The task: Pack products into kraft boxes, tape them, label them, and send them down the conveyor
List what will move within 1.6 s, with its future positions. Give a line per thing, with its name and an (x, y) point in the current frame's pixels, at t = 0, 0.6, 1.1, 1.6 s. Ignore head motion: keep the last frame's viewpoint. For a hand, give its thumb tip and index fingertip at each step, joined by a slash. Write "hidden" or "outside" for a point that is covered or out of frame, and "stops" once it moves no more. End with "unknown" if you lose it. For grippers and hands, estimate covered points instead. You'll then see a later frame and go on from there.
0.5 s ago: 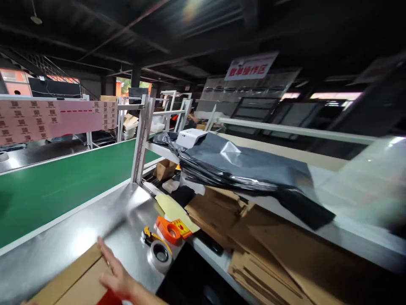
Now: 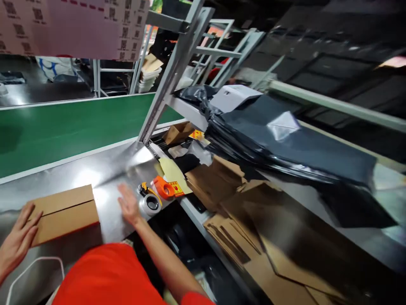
kraft cardboard box: (78, 218) (81, 222) (73, 228) hidden
yellow tape dispenser: (150, 198) (126, 196) (82, 212) (70, 218)
right hand: (119, 201)/(117, 190) (132, 197)/(128, 182) (108, 209)/(84, 207) (95, 222)/(77, 215)

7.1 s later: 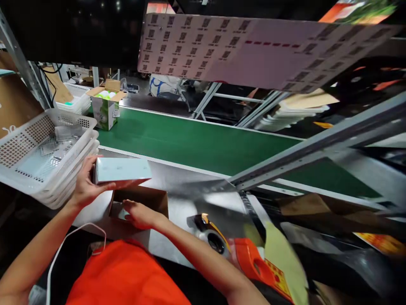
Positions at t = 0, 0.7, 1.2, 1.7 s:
kraft cardboard box: (141, 208) (138, 212) (142, 201) (141, 199)
light blue product box: (122, 170) (131, 188) (133, 196) (132, 194)
left hand: (115, 182)/(102, 159) (113, 195)/(115, 186) (118, 199)/(121, 188) (96, 154)/(104, 147)
right hand: (127, 218)/(123, 213) (143, 199)/(139, 176) (149, 200)/(138, 183) (152, 197)/(138, 181)

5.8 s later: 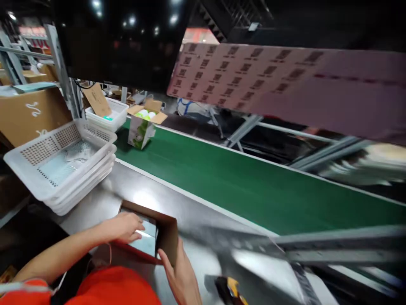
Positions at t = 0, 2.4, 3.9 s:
yellow tape dispenser: (230, 291) (157, 239) (166, 244)
left hand: (137, 234)/(137, 232) (144, 219)/(140, 225) (133, 202)/(129, 207)

